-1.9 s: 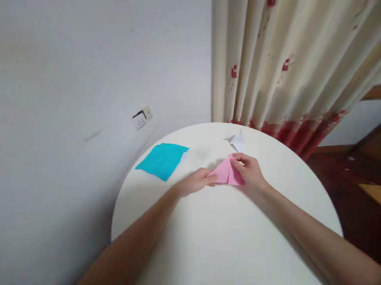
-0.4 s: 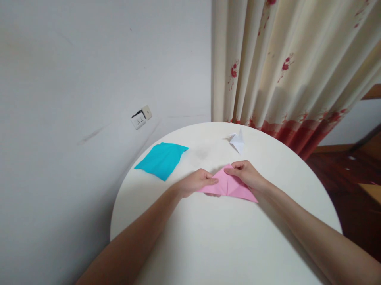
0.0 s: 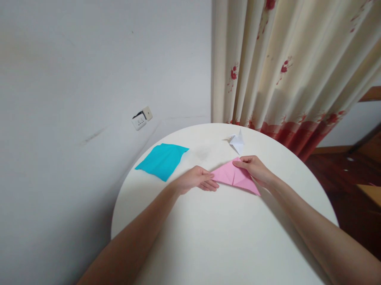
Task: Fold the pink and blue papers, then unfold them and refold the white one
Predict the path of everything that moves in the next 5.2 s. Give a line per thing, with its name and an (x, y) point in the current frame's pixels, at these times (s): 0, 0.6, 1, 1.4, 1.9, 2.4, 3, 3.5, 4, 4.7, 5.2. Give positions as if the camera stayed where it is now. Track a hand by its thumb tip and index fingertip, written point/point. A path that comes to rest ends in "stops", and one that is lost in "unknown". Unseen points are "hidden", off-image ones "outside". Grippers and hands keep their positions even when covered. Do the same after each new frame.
pink origami paper: (235, 176) (228, 182) (222, 192) (222, 193) (220, 192) (221, 190) (230, 179) (234, 173) (234, 170) (222, 186) (220, 183)
left hand: (218, 175)/(218, 185) (207, 159)/(207, 156) (222, 180)/(210, 187) (223, 178)/(210, 185) (221, 177)/(215, 186) (223, 175)/(217, 186) (221, 174)/(209, 184) (214, 169)/(215, 176) (211, 164)/(212, 169) (219, 171)/(217, 179) (219, 171)/(217, 178)
right hand: (232, 163)/(237, 168) (229, 170)/(236, 175) (219, 178)/(226, 182) (218, 174)/(222, 179) (223, 164)/(224, 174) (219, 172)/(222, 177) (228, 163)/(231, 168) (236, 158)/(239, 163) (237, 156)/(239, 161) (222, 168)/(224, 173) (222, 166)/(226, 175)

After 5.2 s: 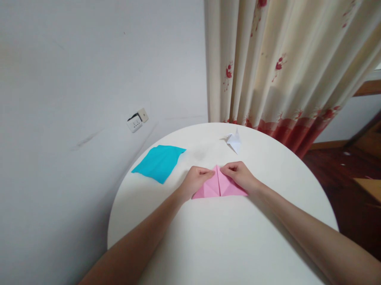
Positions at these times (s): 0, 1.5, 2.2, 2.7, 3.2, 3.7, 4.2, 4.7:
pink origami paper: (218, 185) (206, 171) (210, 169) (217, 167) (219, 165) (217, 168) (219, 170) (220, 169)
left hand: (217, 173)/(216, 180) (201, 157)/(202, 161) (202, 157)/(205, 159) (209, 162)/(210, 165) (208, 163)/(204, 153) (222, 176)/(213, 155) (219, 171)/(220, 157) (220, 176)/(215, 157)
right hand: (220, 168)/(224, 177) (226, 164)/(232, 176) (218, 169)/(215, 176) (222, 163)/(226, 173) (226, 161)/(229, 170) (218, 167)/(220, 175) (219, 166)/(217, 171) (222, 171)/(220, 169)

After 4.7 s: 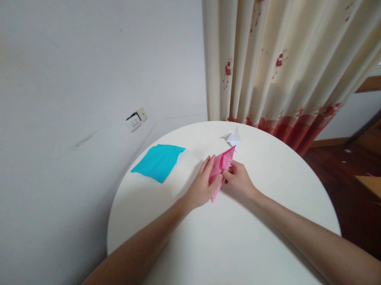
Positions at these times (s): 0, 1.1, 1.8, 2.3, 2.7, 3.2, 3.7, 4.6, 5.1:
pink origami paper: (220, 169) (218, 173) (215, 171) (218, 172) (221, 170) (215, 174) (218, 180) (216, 167) (214, 165)
left hand: (220, 176)/(215, 156) (209, 170)/(214, 159) (208, 167)/(212, 160) (209, 173)/(213, 158) (203, 157)/(215, 156) (212, 166)/(215, 166) (216, 170)/(218, 169) (218, 171)/(219, 168) (214, 165)/(218, 166)
right hand: (221, 171)/(219, 169) (228, 169)/(223, 166) (227, 166)/(220, 161) (229, 162)/(223, 159) (231, 161)/(224, 156) (231, 158)/(224, 153) (222, 165)/(224, 172) (220, 167)/(221, 168) (219, 172)/(220, 173)

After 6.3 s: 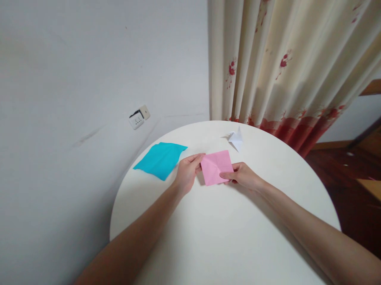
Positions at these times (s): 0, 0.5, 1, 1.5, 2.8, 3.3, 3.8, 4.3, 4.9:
pink origami paper: (216, 168) (221, 182) (221, 183) (218, 166) (218, 162) (219, 161) (222, 159) (217, 157) (218, 156)
left hand: (205, 155)/(207, 156) (217, 171)/(215, 170) (218, 170)/(215, 173) (212, 162)/(212, 163) (213, 162)/(214, 162) (212, 161)/(214, 165) (205, 155)/(210, 157) (208, 158)/(210, 158) (206, 159)/(206, 155)
right hand: (219, 175)/(220, 177) (221, 172)/(221, 174) (225, 161)/(228, 169) (224, 165)/(229, 167) (225, 161)/(231, 167) (229, 156)/(230, 163) (231, 154)/(231, 159) (232, 154)/(232, 157) (234, 152)/(232, 149)

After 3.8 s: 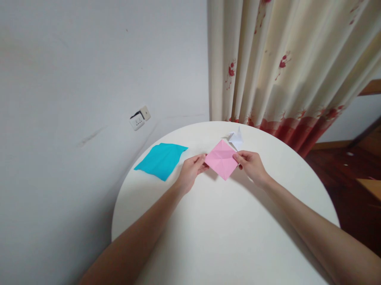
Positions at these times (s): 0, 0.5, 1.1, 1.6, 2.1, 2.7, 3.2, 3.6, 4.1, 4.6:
left hand: (206, 156)/(211, 158) (209, 159)/(211, 158) (208, 159)/(207, 156) (207, 158)/(209, 158) (215, 165)/(208, 149) (211, 160)/(210, 156) (215, 165)/(213, 158) (216, 165)/(210, 153) (224, 169)/(222, 163) (203, 153)/(207, 158)
right hand: (233, 154)/(232, 159) (233, 154)/(233, 158) (235, 153)/(233, 150) (238, 154)/(233, 151) (232, 159)/(231, 154) (234, 161)/(228, 160) (225, 168)/(229, 146) (224, 165)/(234, 143) (224, 164)/(226, 156) (226, 162)/(226, 165)

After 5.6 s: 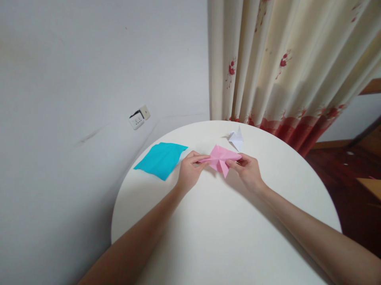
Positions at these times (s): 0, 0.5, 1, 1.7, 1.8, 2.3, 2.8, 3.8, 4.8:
pink origami paper: (221, 159) (225, 163) (223, 174) (223, 176) (223, 176) (223, 176) (224, 177) (216, 167) (211, 180)
left hand: (211, 161)/(211, 156) (213, 163)/(214, 163) (222, 171)/(224, 175) (224, 171)/(225, 177) (224, 172)/(225, 178) (226, 172)/(226, 179) (224, 169)/(223, 181) (215, 162)/(217, 170) (204, 155)/(205, 157)
right hand: (227, 161)/(228, 159) (230, 160)/(232, 155) (222, 167)/(230, 152) (224, 161)/(222, 168) (223, 161)/(222, 167) (223, 162)/(222, 167) (223, 161)/(221, 164) (217, 167)/(223, 180) (215, 176)/(224, 188)

